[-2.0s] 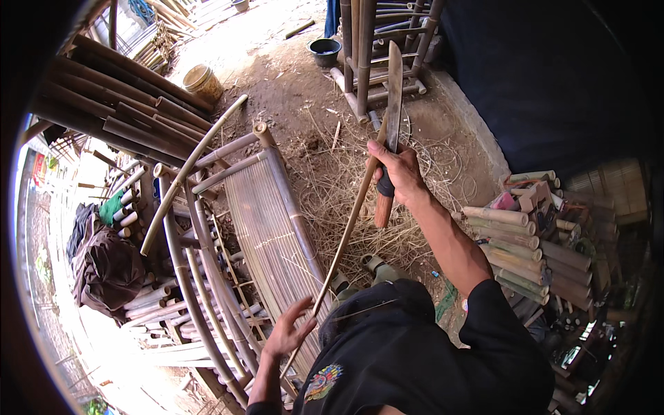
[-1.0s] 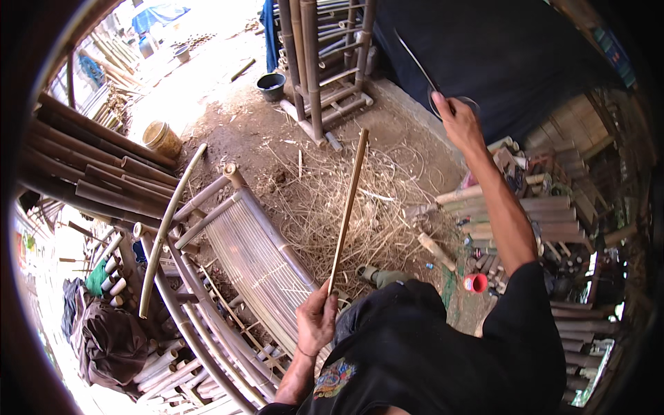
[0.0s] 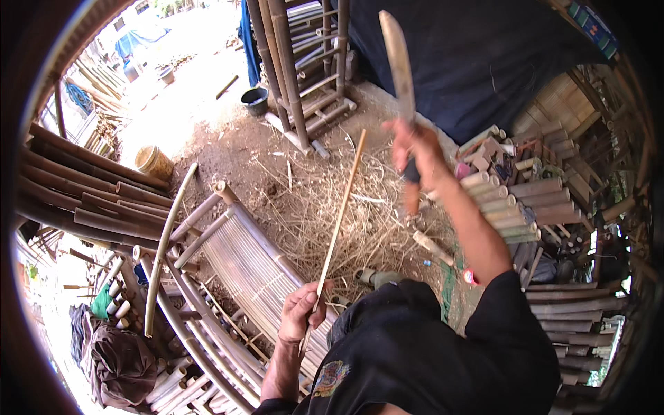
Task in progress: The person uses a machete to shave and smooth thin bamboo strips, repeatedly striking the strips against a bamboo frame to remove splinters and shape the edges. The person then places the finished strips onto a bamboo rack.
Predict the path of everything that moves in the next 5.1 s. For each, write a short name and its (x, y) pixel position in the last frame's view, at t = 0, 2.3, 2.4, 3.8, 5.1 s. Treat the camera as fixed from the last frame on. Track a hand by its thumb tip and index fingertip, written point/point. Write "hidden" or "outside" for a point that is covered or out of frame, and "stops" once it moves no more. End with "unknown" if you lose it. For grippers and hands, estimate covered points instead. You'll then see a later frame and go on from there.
machete with wooden handle: (406, 114) (250, 270) stops
thin bamboo strip: (329, 257) (243, 314) (241, 307) (207, 246) (261, 335)
left hand: (313, 293)/(330, 283) (237, 271)/(233, 277) (239, 270)/(234, 275) (215, 291)/(213, 299) (321, 365)/(329, 361)
right hand: (403, 120)/(393, 137) (248, 247)/(247, 253) (241, 230)/(239, 241) (193, 109)/(203, 119) (277, 327)/(283, 321)

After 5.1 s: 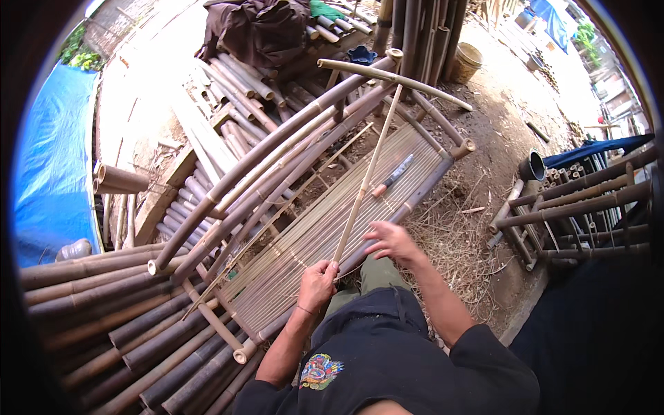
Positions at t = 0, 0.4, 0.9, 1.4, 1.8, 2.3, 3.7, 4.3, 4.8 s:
machete with wooden handle: (393, 176) (393, 176) (393, 176) (393, 176) (393, 176) (393, 176) (397, 177) (385, 192) (355, 300)
thin bamboo strip: (360, 197) (364, 177) (358, 154) (307, 186) (290, 217) (290, 220) (323, 185) (323, 185) hidden
thin bamboo strip: (278, 214) (278, 214) (278, 214) (278, 214) (278, 214) (278, 214) (306, 203) (379, 203) (256, 190)
left hand: (334, 265)/(335, 271) (298, 295)/(291, 305) (278, 234)/(267, 245) (270, 240)/(262, 247) (284, 232)/(281, 243) (283, 227)/(280, 239) (292, 213)/(288, 213) (343, 256)/(341, 269) outside/(319, 292)
right hand: (381, 221)/(377, 222) (375, 158)/(370, 165) (378, 143)/(374, 149) (350, 168)/(348, 153) (328, 191)/(331, 186) (328, 189)/(331, 184) (389, 188)/(405, 188) (386, 214)/(374, 202) (332, 341)/(329, 316)

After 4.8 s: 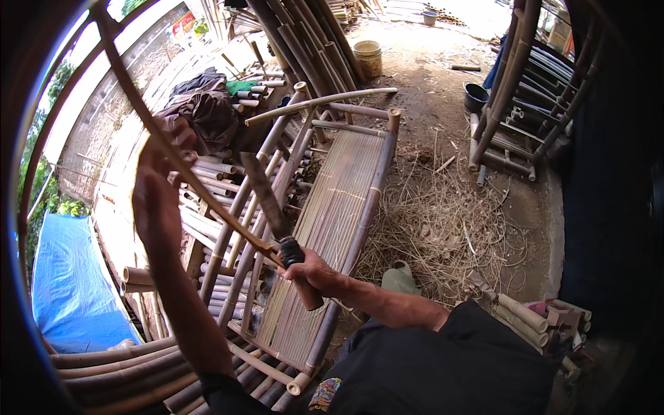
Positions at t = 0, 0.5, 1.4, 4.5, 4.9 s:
machete with wooden handle: (280, 228) (511, 264) (486, 298) (465, 235) (465, 221)
thin bamboo strip: (197, 187) (340, 278) (451, 330) hidden (452, 197)
right hand: (285, 275)/(279, 259) (499, 300)/(496, 284) (484, 319)/(490, 308) (463, 255)/(468, 254) (465, 239)/(469, 239)

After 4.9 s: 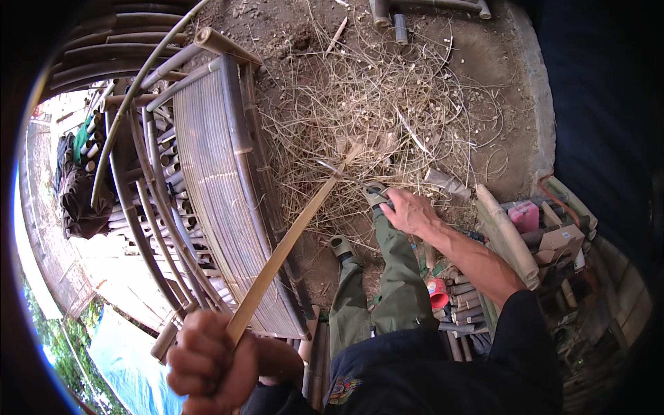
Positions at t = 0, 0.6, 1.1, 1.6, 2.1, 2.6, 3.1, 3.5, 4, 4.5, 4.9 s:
machete with wooden handle: (365, 189) (334, 177) (367, 177) (333, 200) (200, 331) (204, 367) (195, 362) (156, 329) (131, 279) (90, 203) hidden
thin bamboo strip: (278, 256) (298, 225) (276, 239) (273, 309) (225, 363) (179, 342) (182, 343) (194, 345) (201, 333) (217, 289) (242, 285)
left hand: outside/(214, 386) outside/(204, 398) (128, 399)/(157, 386) (218, 405)/(234, 402) (246, 386)/(257, 373) (217, 372)/(216, 360) (239, 386)/(229, 374) (253, 393)/(244, 382) (270, 398)/(261, 391) (283, 400)/(281, 394) (291, 400)/(293, 394)
right hand: (381, 207)/(389, 199) (350, 194)/(361, 193) (364, 181)/(366, 186) (311, 205)/(315, 214) (170, 337)/(187, 310) (218, 383)/(215, 357) (200, 378)/(200, 342) (180, 359)/(196, 327) (159, 317)/(186, 273) (102, 252)/(144, 172) unknown

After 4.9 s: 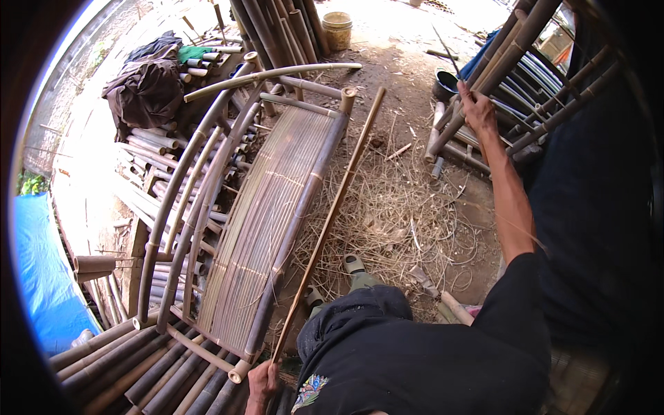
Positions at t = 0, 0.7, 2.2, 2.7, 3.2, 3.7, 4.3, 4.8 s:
machete with wooden handle: (460, 78) (327, 164) (411, 123) (405, 127) (355, 189) (353, 249) (371, 162) (361, 155)
thin bamboo strip: (328, 226) (320, 210) (345, 211) (342, 213) (319, 216) (296, 229) (284, 224) (336, 236)
left hand: (275, 364)/(277, 361) (308, 268)/(311, 251) (307, 330)/(302, 307) (304, 326)/(298, 308) (310, 269)/(307, 259) (297, 270)/(296, 269) (286, 284)/(294, 280) (324, 309)/(332, 296)
right hand: (458, 84)/(461, 106) (335, 211)/(349, 200) (403, 134)/(396, 135) (383, 139)/(385, 143) (338, 204)/(337, 208) (340, 250)/(343, 254) (376, 184)/(384, 186) (342, 166)/(344, 174)

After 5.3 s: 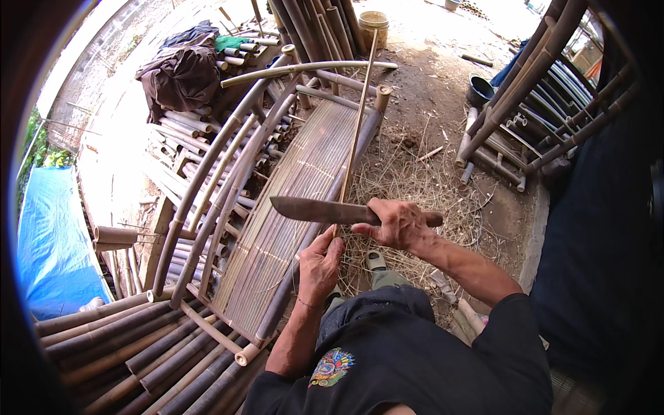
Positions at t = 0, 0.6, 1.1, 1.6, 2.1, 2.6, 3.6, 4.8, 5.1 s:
machete with wooden handle: (353, 214) (360, 196) (401, 139) (412, 156) (358, 190) (412, 144) (416, 149) (469, 169) (499, 166)
thin bamboo strip: (344, 192) (349, 207) (368, 209) (353, 199) (346, 207) (371, 204) (388, 196) (387, 201) (371, 209)
left hand: (339, 239)/(340, 225) (341, 255)/(340, 240) (335, 299)/(337, 282) (320, 264)/(349, 277) (339, 239)/(345, 231) (338, 286)/(341, 271) (357, 255)/(363, 244) (343, 274)/(349, 267) (332, 276)/(337, 270)
right hand: (356, 227)/(380, 212) (358, 220)/(380, 214) (405, 155)/(421, 164) (401, 170)/(387, 169) (359, 209)/(383, 198) (413, 157)/(433, 163) (423, 170)/(432, 175) (448, 173)/(440, 192) (486, 157)/(475, 153)

